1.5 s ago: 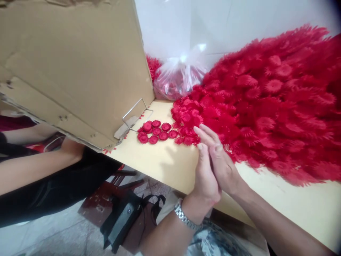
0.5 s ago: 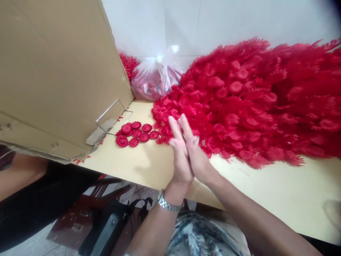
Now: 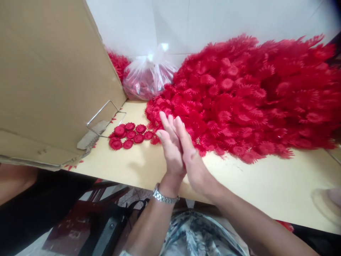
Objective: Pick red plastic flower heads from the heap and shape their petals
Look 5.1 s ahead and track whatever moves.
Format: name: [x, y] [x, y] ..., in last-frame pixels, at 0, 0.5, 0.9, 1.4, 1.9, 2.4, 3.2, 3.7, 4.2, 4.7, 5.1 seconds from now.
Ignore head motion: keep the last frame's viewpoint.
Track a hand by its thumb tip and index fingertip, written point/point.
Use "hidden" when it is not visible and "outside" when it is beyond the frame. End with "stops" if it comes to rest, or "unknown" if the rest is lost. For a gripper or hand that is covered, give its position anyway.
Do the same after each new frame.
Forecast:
red plastic flower head (stack of petal layers): hidden hidden hidden [191, 156] [189, 166] [190, 170] [187, 168] [182, 162] [185, 168] [178, 167] [185, 168]
right hand: [185, 138]/[177, 111] [189, 134]/[185, 111] [183, 132]/[178, 112] [200, 131]/[194, 138] [202, 156]/[196, 155] [192, 165]/[193, 170] [191, 165]/[196, 171] [214, 124]/[211, 123] [186, 165]/[188, 164] [205, 136]/[202, 137] [185, 164]/[185, 164]

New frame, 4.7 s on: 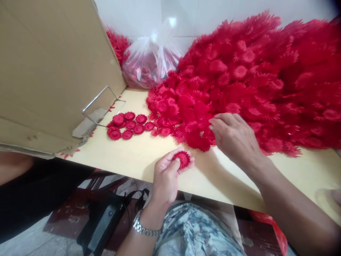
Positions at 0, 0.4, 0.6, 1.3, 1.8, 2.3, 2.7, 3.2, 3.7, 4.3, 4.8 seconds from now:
red plastic flower head (stack of petal layers): [182, 160] [189, 161] [187, 161] [185, 159] [180, 160] [179, 160] [183, 156] [179, 158] [184, 158] [181, 153] [177, 155]
left hand: [184, 157]/[185, 150] [191, 161]/[193, 151] [189, 160]/[190, 150] [188, 160]/[189, 150] [181, 157]/[182, 149] [181, 156]/[181, 150] [180, 154]/[184, 147] [180, 155]/[182, 152] [185, 157]/[187, 150] [181, 154]/[185, 151] [179, 152]/[182, 152]
right hand: [212, 128]/[209, 130] [189, 158]/[189, 158] [192, 151]/[188, 155] [186, 158]/[186, 157] [201, 128]/[198, 124] [201, 130]/[196, 134] [184, 154]/[184, 149] [211, 115]/[205, 106] [183, 151]/[181, 157] [181, 153]/[182, 152] [207, 116]/[201, 110]

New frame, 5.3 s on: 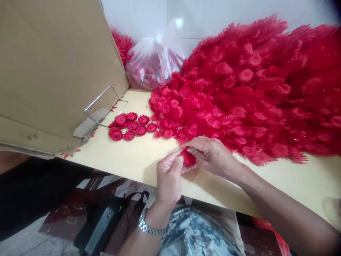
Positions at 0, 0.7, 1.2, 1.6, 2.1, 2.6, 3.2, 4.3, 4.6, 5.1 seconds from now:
red plastic flower head (stack of petal layers): [187, 158] [190, 154] [183, 154] [188, 155] [181, 156] [183, 155] [181, 156] [180, 156] [185, 157] [182, 157]
left hand: [186, 154]/[190, 149] [187, 150]/[192, 147] [182, 152]/[187, 154] [187, 154]/[192, 151] [181, 154]/[185, 155] [182, 155]/[189, 157] [180, 153]/[186, 154] [178, 153]/[183, 155] [183, 157]/[188, 153] [179, 156]/[185, 155]
right hand: [189, 148]/[186, 156] [189, 152]/[187, 152] [219, 115]/[210, 114] [188, 155]/[188, 157] [212, 124]/[204, 131] [183, 154]/[185, 154] [209, 120]/[202, 113] [228, 107]/[215, 103] [184, 156]/[187, 159] [199, 141]/[194, 146]

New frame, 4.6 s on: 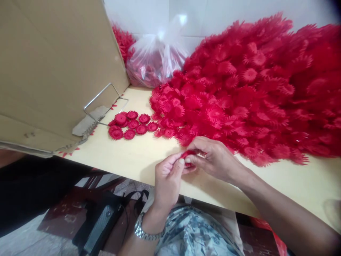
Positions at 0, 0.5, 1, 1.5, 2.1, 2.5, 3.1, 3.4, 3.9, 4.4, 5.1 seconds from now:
red plastic flower head (stack of petal layers): [187, 157] [185, 157] [183, 156] [188, 160] [181, 157] [191, 155] [180, 159] [181, 157] [187, 162] [179, 162] [190, 161]
left hand: [186, 157]/[191, 153] [182, 156]/[187, 155] [181, 154]/[188, 154] [183, 157]/[190, 155] [177, 152]/[182, 155] [187, 152]/[194, 152] [178, 153]/[183, 157] [178, 153]/[182, 157] [182, 156]/[189, 156] [176, 156]/[182, 161] [187, 160]/[190, 156]
right hand: [186, 156]/[189, 160] [202, 141]/[196, 146] [192, 146]/[191, 141] [193, 151]/[189, 156] [230, 102]/[219, 100] [187, 157]/[189, 157] [206, 137]/[196, 141] [198, 137]/[192, 132] [190, 154]/[187, 160] [209, 130]/[200, 131] [189, 156]/[188, 159]

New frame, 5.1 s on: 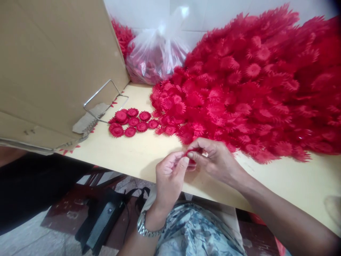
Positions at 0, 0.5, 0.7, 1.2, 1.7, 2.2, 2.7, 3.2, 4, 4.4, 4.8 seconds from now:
red plastic flower head (stack of petal layers): [191, 158] [188, 159] [188, 158] [178, 158] [184, 158] [184, 163] [183, 165] [188, 162] [181, 164] [184, 161] [179, 160]
left hand: [188, 157]/[191, 154] [186, 157]/[192, 159] [185, 157]/[192, 162] [174, 157]/[178, 163] [181, 154]/[184, 157] [185, 157]/[186, 160] [183, 156]/[180, 174] [186, 161]/[191, 173] [183, 156]/[181, 170] [180, 160]/[182, 169] [178, 153]/[180, 156]
right hand: [190, 153]/[189, 157] [195, 154]/[183, 154] [197, 155]/[183, 148] [212, 136]/[198, 133] [193, 148]/[190, 144] [190, 160]/[193, 173] [195, 159]/[193, 165] [194, 154]/[198, 161] [197, 149]/[195, 149] [195, 153]/[198, 160] [212, 128]/[210, 134]

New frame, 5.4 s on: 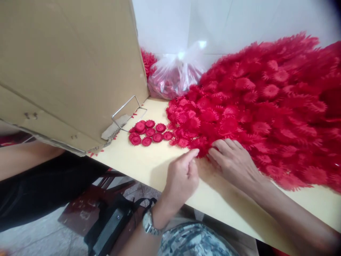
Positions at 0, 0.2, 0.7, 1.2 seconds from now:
small red plastic flower head: [168, 136] [167, 135] [183, 151] [209, 178]
left hand: [189, 159]/[198, 147] [168, 144]/[172, 142] [163, 138]/[169, 140] [204, 181]/[204, 171]
right hand: [213, 153]/[212, 159] [212, 151]/[215, 158] [212, 157]/[209, 158] [210, 174]/[210, 176]

